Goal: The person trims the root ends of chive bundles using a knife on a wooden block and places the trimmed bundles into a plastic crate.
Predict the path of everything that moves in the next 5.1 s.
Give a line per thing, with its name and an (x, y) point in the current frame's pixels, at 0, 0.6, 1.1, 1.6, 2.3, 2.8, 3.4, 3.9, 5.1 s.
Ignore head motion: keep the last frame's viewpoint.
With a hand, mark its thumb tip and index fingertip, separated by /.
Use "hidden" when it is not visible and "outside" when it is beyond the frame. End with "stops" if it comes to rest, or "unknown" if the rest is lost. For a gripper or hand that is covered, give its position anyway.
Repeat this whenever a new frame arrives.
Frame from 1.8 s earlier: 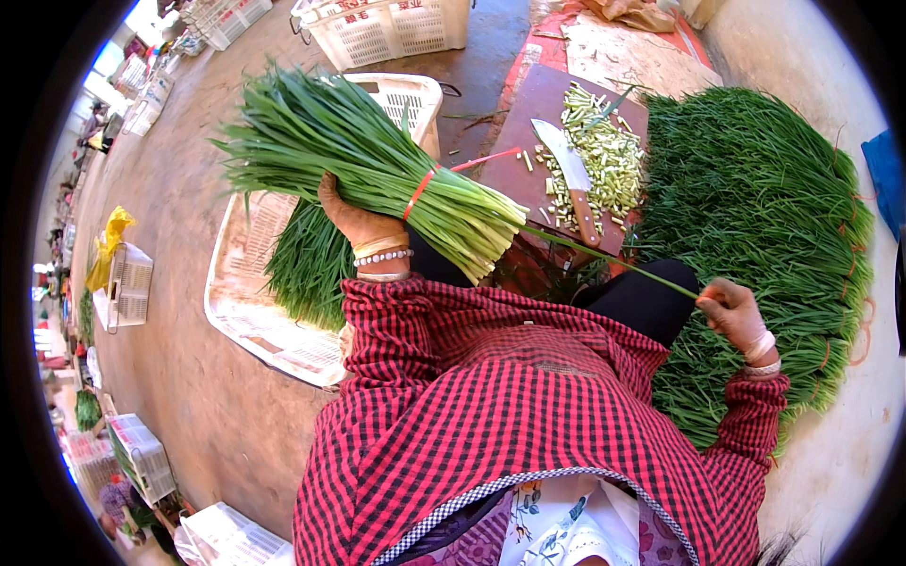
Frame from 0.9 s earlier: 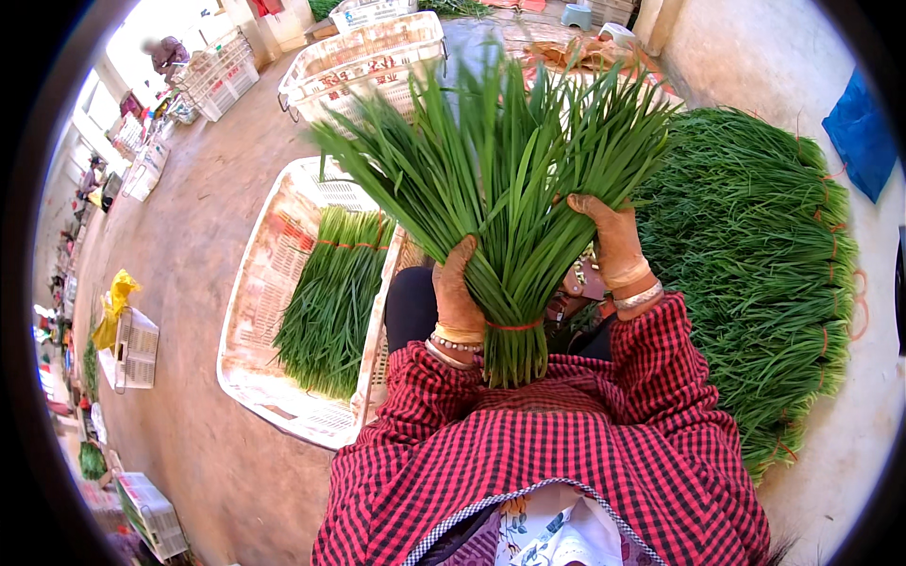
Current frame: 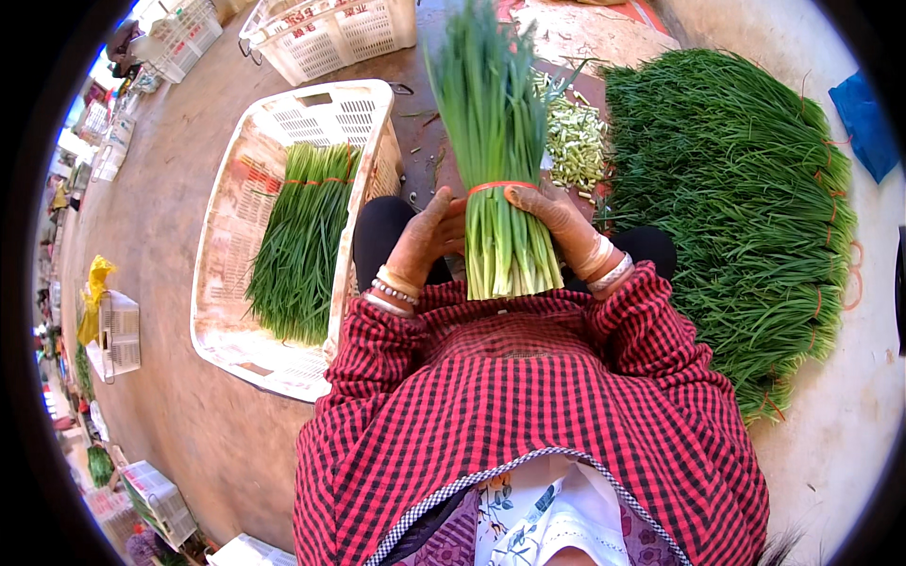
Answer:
chive bundle with red tie: (498, 163) (309, 190) (210, 225) (337, 258) (349, 215) (342, 229) (342, 229) (342, 229) hidden
left hand: (442, 189)/(473, 202) (302, 193)/(334, 165) (205, 231)/(224, 205) (347, 308)/(348, 299) (377, 250)/(352, 227) (341, 191)/(330, 194) (332, 186)/(332, 188) (335, 186)/(336, 184) (476, 206)/(484, 182)
right hand: (512, 191)/(496, 182) (485, 291)/(481, 270) (551, 220)/(543, 211) (606, 210)/(603, 204) (629, 206)/(629, 198) (617, 210)/(618, 202) (645, 217)/(645, 209) (671, 238)/(670, 231) (749, 404)/(747, 410)

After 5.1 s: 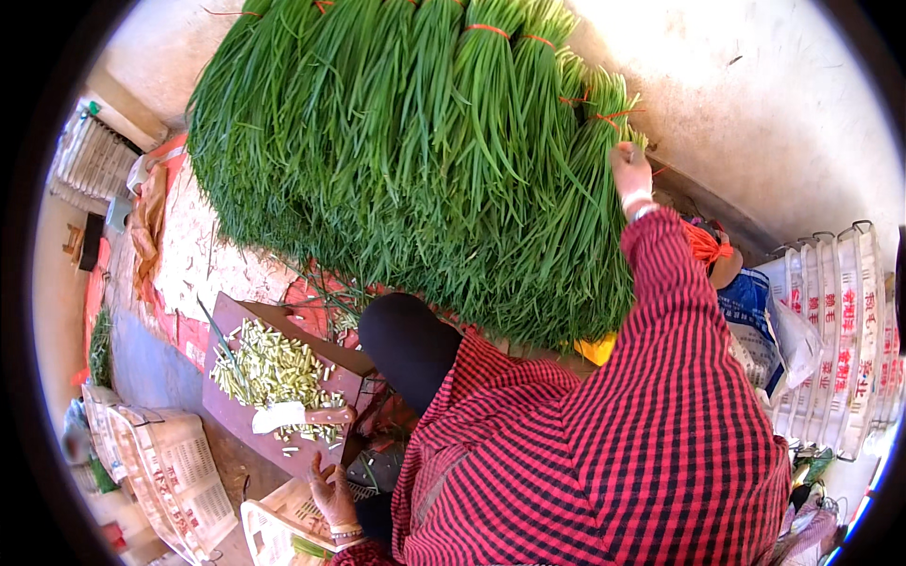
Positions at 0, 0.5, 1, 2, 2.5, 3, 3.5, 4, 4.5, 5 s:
chive bundle with long-tailed red tie: (595, 191) (604, 187) (416, 253) (289, 487) (308, 488) (311, 485) (306, 475) (299, 482) (282, 437) (307, 494)
knife with wooden handle: (302, 416) (302, 416) (286, 399) (254, 359) (279, 386) (291, 390) (299, 385) (294, 392) (296, 404) (297, 417)
left hand: (341, 469)/(319, 453) (348, 471)/(337, 457) (242, 452)/(244, 379) (293, 440)/(241, 436) (317, 407)/(259, 408) (307, 408)/(285, 410) (311, 405)/(284, 406) (311, 453)/(265, 435) (324, 491)/(281, 465) (291, 535)/(272, 503)
right hand: (609, 150)/(616, 146) (613, 165)/(618, 165) (518, 309)/(467, 256) (306, 395)/(305, 384) (329, 391)/(313, 376) (330, 393)/(328, 379) (330, 393)/(333, 380) (329, 395)/(324, 382) (290, 434)/(297, 447) (356, 523)/(333, 502)

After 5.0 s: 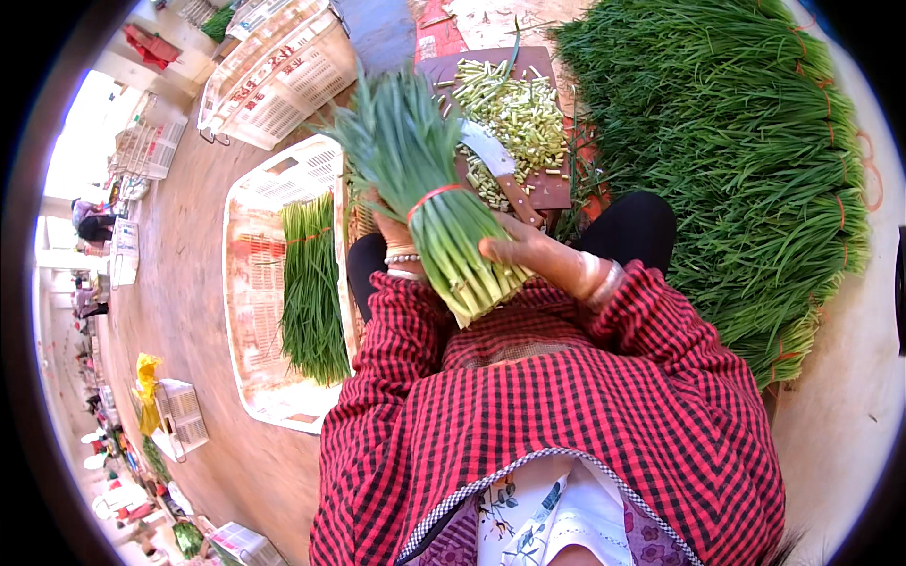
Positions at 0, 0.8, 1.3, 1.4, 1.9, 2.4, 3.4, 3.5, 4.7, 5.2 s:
chive bundle with long-tailed red tie: (422, 191) (347, 224) (342, 228) (344, 227) (350, 229) (333, 224) (430, 178) (432, 180) (391, 196) (474, 170)
left hand: (362, 187)/(401, 154) (293, 219)/(312, 174) (296, 228)/(313, 194) (298, 230)/(314, 193) (315, 225)/(333, 197) (306, 231)/(319, 200) (379, 190)/(395, 167) (378, 189)/(394, 165) (335, 187)/(351, 168) (402, 192)/(432, 191)
right hand: (483, 249)/(461, 218) (479, 273)/(474, 263) (474, 275)/(466, 252) (452, 285)/(442, 259) (454, 269)/(449, 256) (521, 258)/(521, 253) (580, 83)/(572, 82) (580, 87)/(568, 85) (559, 181)/(560, 154) (502, 196)/(478, 188)

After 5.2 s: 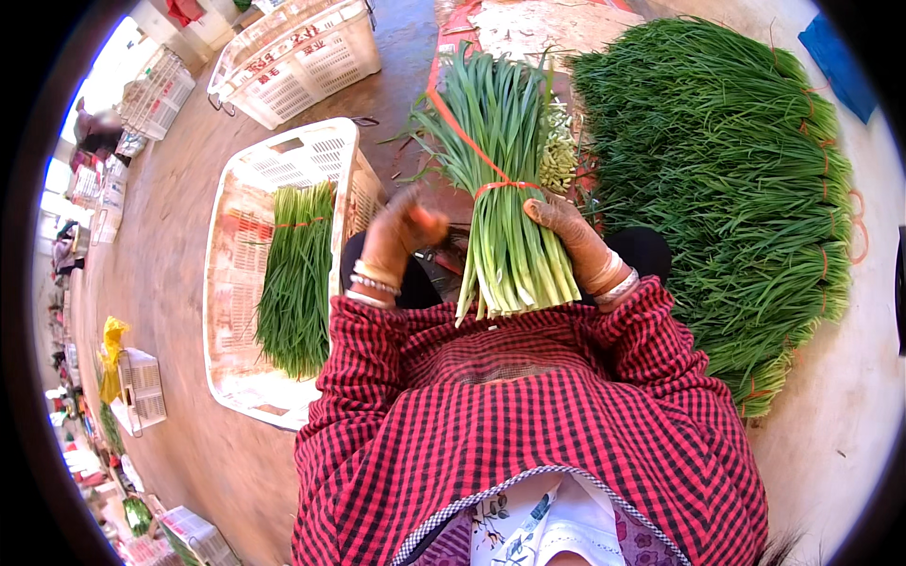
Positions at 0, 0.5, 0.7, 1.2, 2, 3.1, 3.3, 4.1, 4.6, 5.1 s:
chive bundle with long-tailed red tie: (503, 177) (421, 200) (396, 212) (340, 218) (314, 237) (287, 251) (290, 255) (314, 245) (381, 159) (431, 176)
single chive stalk: hidden hidden hidden hidden hidden (507, 252) (530, 248) hidden hidden hidden
left hand: (417, 187)/(445, 192) (361, 184)/(401, 161) (334, 205)/(362, 177) (283, 219)/(312, 174) (255, 247)/(273, 197) (244, 266)/(255, 225) (239, 274)/(250, 229) (263, 250)/(276, 213) (370, 190)/(384, 166) (375, 187)/(401, 163)
right hand: (529, 206)/(500, 196) (489, 235)/(484, 223) (497, 254)/(498, 246) (457, 276)/(459, 253) (435, 310)/(436, 288) (600, 258)/(605, 256) (573, 248)/(567, 235) (513, 267)/(513, 261) (375, 180)/(409, 101) (553, 119)/(543, 105)

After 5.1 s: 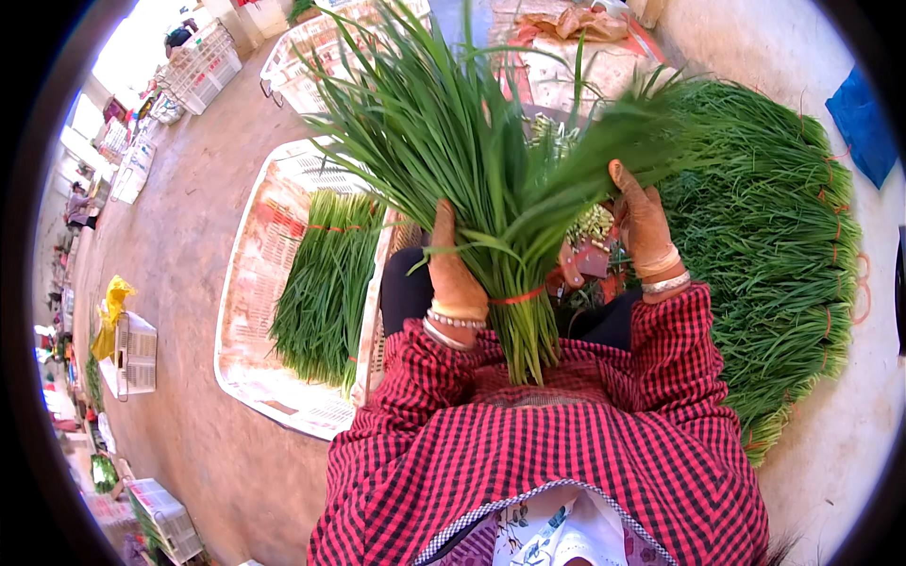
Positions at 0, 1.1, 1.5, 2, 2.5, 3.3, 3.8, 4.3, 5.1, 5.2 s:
chive bundle with long-tailed red tie: (495, 205) (439, 194) (366, 185) (369, 203) (519, 138) (521, 182) (553, 230) (458, 236) (252, 277) (217, 282)
left hand: (443, 205)/(469, 188) (401, 175)/(464, 153) (320, 211)/(369, 154) (324, 202)/(370, 161) (508, 207)/(493, 178) (474, 151)/(498, 139) (459, 250)/(476, 274) (426, 220)/(466, 210) (225, 273)/(248, 254) (208, 279)/(217, 267)
right hand: (614, 172)/(603, 156) (574, 248)/(545, 246) (513, 258)/(520, 209) (563, 258)/(567, 237) (543, 158)/(541, 135) (590, 232)/(573, 208) (572, 239)/(540, 244) (493, 306)/(495, 246) (613, 252)/(605, 248) (635, 247)/(627, 245)

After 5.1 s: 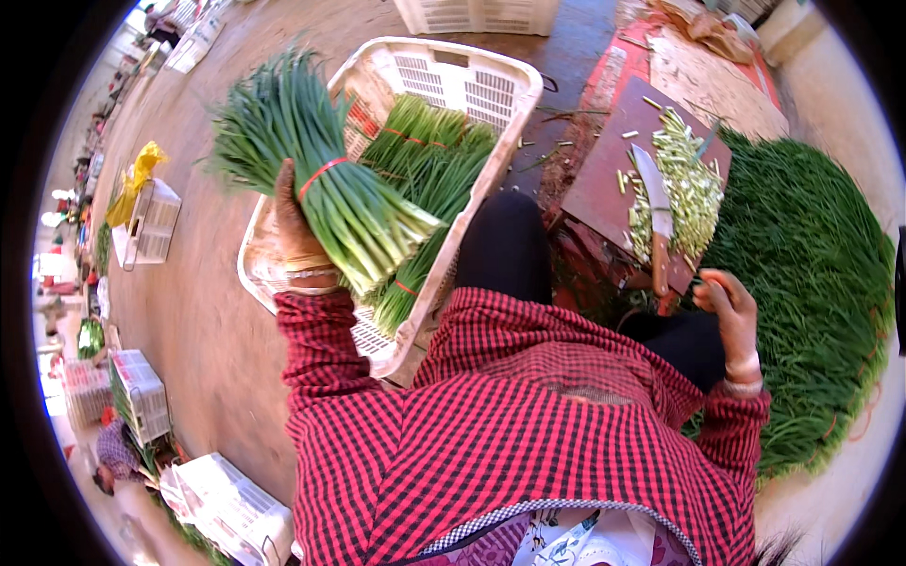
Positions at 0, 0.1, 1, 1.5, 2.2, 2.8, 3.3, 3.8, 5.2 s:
chive bundle with long-tailed red tie: (314, 173) (268, 169) (386, 230) (390, 231) (371, 217) hidden hidden hidden hidden
chive bundle with red tie: hidden hidden hidden hidden hidden (683, 487) (683, 478) (695, 488) (592, 157)
knife with wooden handle: (658, 212) (658, 212) (658, 212) (658, 212) (658, 212) (658, 212) (658, 212) (658, 212) (720, 227)
left hand: (286, 162)/(320, 146) (258, 165)/(274, 152) (396, 253)/(368, 256) (394, 252)/(376, 256) (385, 259)/(376, 240) (489, 186)/(477, 181) (498, 162)/(486, 161) (529, 138)/(522, 132) (655, 204)/(665, 150)
right hand: (711, 282)/(704, 273) (727, 284)/(719, 277) (656, 278)/(653, 269) (657, 275)/(653, 268) (684, 273)/(681, 269) (686, 508)/(683, 505) (694, 463)/(682, 488) (711, 504)/(714, 502) (694, 246)/(690, 240)

